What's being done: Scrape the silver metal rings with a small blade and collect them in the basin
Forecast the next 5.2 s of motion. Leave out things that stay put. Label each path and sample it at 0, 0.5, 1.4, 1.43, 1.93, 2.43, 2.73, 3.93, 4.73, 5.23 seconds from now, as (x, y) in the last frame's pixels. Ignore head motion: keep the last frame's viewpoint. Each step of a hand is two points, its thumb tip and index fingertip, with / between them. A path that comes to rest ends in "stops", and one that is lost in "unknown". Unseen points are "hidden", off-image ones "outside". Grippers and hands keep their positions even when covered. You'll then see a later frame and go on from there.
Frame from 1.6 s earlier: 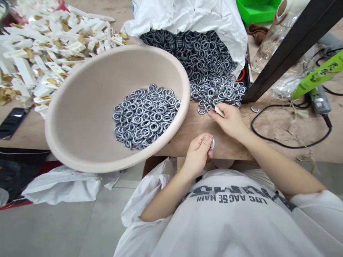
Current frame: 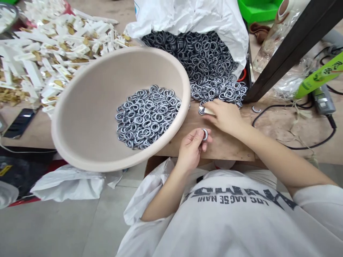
small blade with cream handle: (207, 111) (232, 122) (226, 140) (226, 140) (210, 122) (227, 137) (235, 135) (221, 119) (226, 140) (220, 109)
handful of silver rings: (204, 134) (210, 136) (220, 141) (220, 141) (205, 144) (215, 143) (222, 142) (197, 135) (220, 143) (214, 144)
silver metal ring: hidden (218, 128) (223, 135) (222, 135) hidden hidden hidden hidden hidden hidden
silver metal ring: hidden (207, 121) (207, 121) (207, 121) (205, 122) (217, 133) (225, 134) hidden hidden hidden
right hand: (206, 114)/(206, 109) (219, 123)/(223, 131) (223, 144)/(236, 150) (223, 144)/(235, 151) (208, 126)/(210, 123) (219, 139)/(220, 138) (225, 138)/(225, 132) (217, 122)/(222, 127) (225, 144)/(230, 147) (215, 113)/(219, 110)

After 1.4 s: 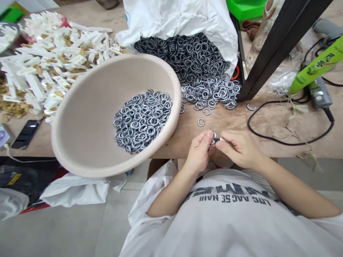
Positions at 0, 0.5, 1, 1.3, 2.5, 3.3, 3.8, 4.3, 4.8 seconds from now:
small blade with cream handle: (219, 140) (204, 123) (220, 137) (227, 135) (215, 119) (219, 140) (213, 109) (216, 121) (228, 129)
handful of silver rings: (213, 141) (198, 145) (208, 143) (215, 142) (190, 136) (213, 143) (207, 145) (195, 134) (214, 141)
silver metal ring: (201, 123) (199, 123) (209, 134) (217, 135) hidden hidden hidden hidden hidden
left hand: (213, 131)/(211, 143) (198, 139)/(204, 146) (208, 128)/(212, 136) (215, 131)/(215, 143) (201, 130)/(201, 127) (214, 127)/(211, 142) (209, 134)/(212, 140) (202, 126)/(204, 129) (218, 128)/(218, 138)
right hand: (215, 145)/(229, 151) (202, 127)/(205, 124) (212, 139)/(214, 139) (218, 138)/(218, 133) (210, 123)/(216, 127) (218, 145)/(223, 147) (209, 113)/(212, 110) (207, 123)/(216, 132) (219, 131)/(221, 138)

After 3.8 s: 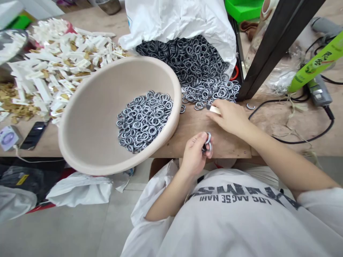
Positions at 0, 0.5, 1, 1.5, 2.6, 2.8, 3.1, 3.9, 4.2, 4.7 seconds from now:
small blade with cream handle: (213, 109) (215, 120) (227, 127) (220, 135) (222, 129) (228, 124) (220, 137) (188, 106) (200, 117) (241, 123)
handful of silver rings: (207, 143) (195, 133) (214, 140) (214, 140) (210, 138) (214, 142) (214, 144) (195, 149) (190, 146) (216, 135)
left hand: (209, 133)/(212, 139) (202, 125)/(204, 128) (217, 127)/(218, 137) (218, 127)/(215, 139) (211, 127)/(213, 136) (217, 127)/(214, 137) (218, 127)/(214, 135) (198, 137)/(200, 134) (191, 132)/(195, 139) (221, 126)/(222, 128)
right hand: (209, 113)/(212, 110) (206, 122)/(216, 131) (218, 130)/(220, 136) (219, 134)/(228, 142) (214, 131)/(213, 129) (219, 130)/(221, 133) (217, 142)/(227, 146) (190, 117)/(185, 110) (203, 116)/(203, 113) (230, 121)/(228, 125)

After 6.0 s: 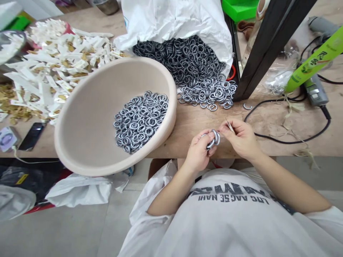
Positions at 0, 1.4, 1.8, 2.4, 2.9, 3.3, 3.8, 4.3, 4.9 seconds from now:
small blade with cream handle: (231, 128) (222, 134) (217, 104) (207, 92) (214, 102) (225, 119) (225, 125) (223, 129) (213, 138)
handful of silver rings: (213, 140) (216, 148) (128, 107) hidden hidden hidden hidden hidden hidden
left hand: (215, 133)/(212, 140) (221, 143)/(220, 149) (146, 115)/(127, 97) (203, 103)/(195, 91) (200, 119)/(202, 111) (204, 120)/(206, 119) (212, 130)/(212, 127) (212, 126)/(214, 138) (209, 125)/(208, 140)
right hand: (220, 130)/(222, 134) (220, 137)/(235, 143) (211, 108)/(214, 104) (208, 95)/(203, 87) (212, 103)/(208, 94) (215, 121)/(212, 118) (211, 128)/(219, 134) (211, 131)/(211, 129) (211, 138)/(221, 142)

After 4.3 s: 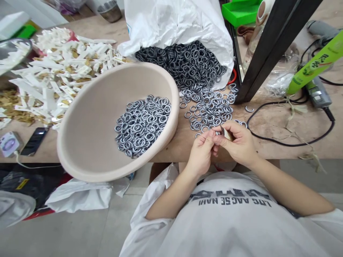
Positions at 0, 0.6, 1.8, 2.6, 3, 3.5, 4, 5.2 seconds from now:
small blade with cream handle: (226, 133) (216, 141) (220, 144) (199, 137) (222, 143) (219, 147) (213, 138) (218, 146)
handful of silver rings: (218, 133) (212, 136) (212, 139) (180, 148) (207, 141) (213, 143) (197, 146) (213, 150)
left hand: (215, 130)/(217, 141) (212, 129)/(211, 143) (209, 133)/(211, 146) (177, 141)/(184, 140) (206, 136)/(209, 145) (211, 136)/(212, 147) (195, 140)/(201, 147) (213, 135)/(212, 150)
right hand: (214, 134)/(214, 133) (214, 142)/(224, 146) (216, 148)/(228, 153) (203, 137)/(203, 136) (211, 145)/(211, 140) (216, 153)/(225, 157) (213, 140)/(214, 138) (215, 151)/(224, 154)

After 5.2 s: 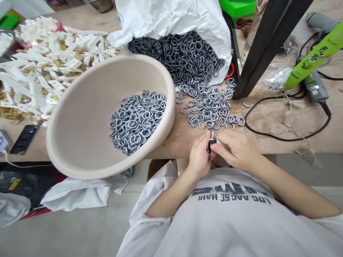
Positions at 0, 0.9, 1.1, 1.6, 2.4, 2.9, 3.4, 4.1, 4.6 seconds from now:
small blade with cream handle: (215, 141) (219, 127) (223, 127) (228, 126) (212, 140) (217, 121) (222, 130) (214, 140) (219, 128)
handful of silver rings: (211, 145) hidden hidden (216, 143) (206, 144) (188, 147) (213, 149) (211, 142) (196, 144)
silver metal ring: hidden (210, 133) (217, 137) (219, 138) (208, 136) hidden hidden hidden hidden
left hand: (210, 130)/(209, 146) (200, 131)/(204, 134) (214, 133)/(216, 143) (218, 133)/(217, 146) (213, 139)/(210, 150) (191, 137)/(195, 136) (216, 130)/(215, 143) (210, 129)/(210, 142) (197, 131)/(200, 129)
right hand: (212, 146)/(221, 149) (208, 128)/(221, 135) (212, 129)/(220, 139) (219, 130)/(227, 138) (212, 135)/(221, 144) (210, 126)/(217, 130) (214, 133)/(217, 132) (213, 139)/(219, 148) (217, 130)/(219, 129)

